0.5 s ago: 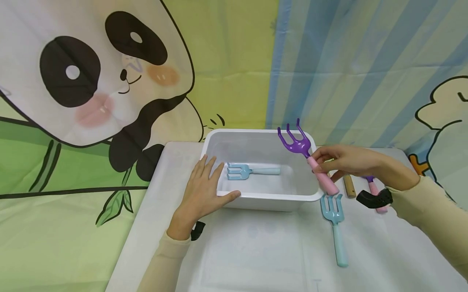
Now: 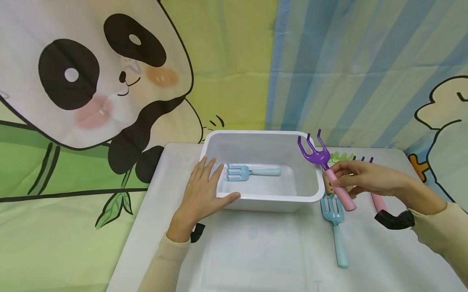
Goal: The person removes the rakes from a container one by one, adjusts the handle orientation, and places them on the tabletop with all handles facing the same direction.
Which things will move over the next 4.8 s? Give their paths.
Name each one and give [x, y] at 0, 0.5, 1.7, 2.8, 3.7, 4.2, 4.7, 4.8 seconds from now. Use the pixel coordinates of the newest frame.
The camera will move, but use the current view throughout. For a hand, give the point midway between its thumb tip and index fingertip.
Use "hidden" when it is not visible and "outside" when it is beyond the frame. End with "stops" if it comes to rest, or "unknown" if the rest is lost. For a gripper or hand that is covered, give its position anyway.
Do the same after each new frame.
purple rake with pink handle: [328, 171] [346, 189] [361, 224] [366, 236] [361, 235] stops
right hand: [332, 180] [348, 196] [362, 232] [367, 243] [371, 233] [372, 203] [354, 172] [346, 167]

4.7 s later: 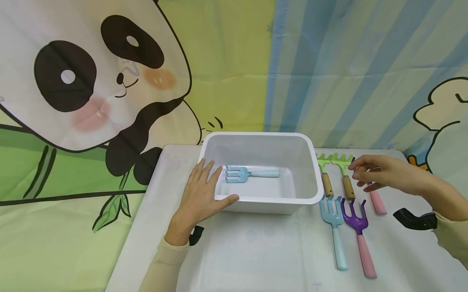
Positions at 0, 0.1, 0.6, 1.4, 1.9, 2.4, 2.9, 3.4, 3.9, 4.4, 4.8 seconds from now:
right hand: [352, 173] [345, 168] [305, 154] [260, 154] [252, 163] [254, 173] [254, 177] [256, 182] [258, 184] [255, 182] [253, 182]

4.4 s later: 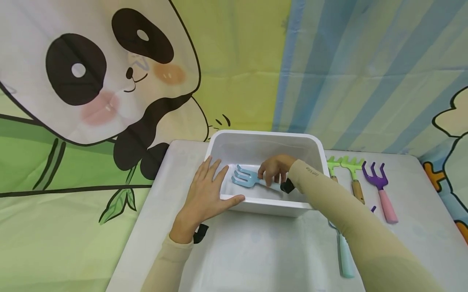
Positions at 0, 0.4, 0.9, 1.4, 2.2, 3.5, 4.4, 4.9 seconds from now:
light blue rake: [260, 182] [259, 180] [262, 178] [268, 173] [281, 167] [329, 180] [380, 205] [404, 230]
right hand: [261, 183] [260, 182] [262, 180] [269, 176] [282, 171] [332, 186] [381, 209] [404, 235]

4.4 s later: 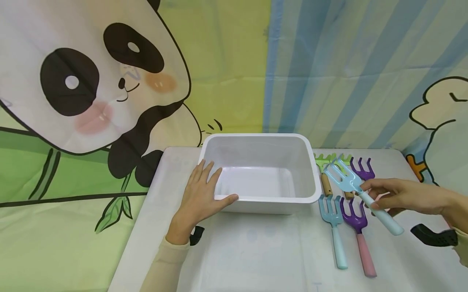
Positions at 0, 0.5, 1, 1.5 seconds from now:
light blue rake: [363, 195] [387, 217] hidden hidden
right hand: [365, 200] [389, 223] unknown

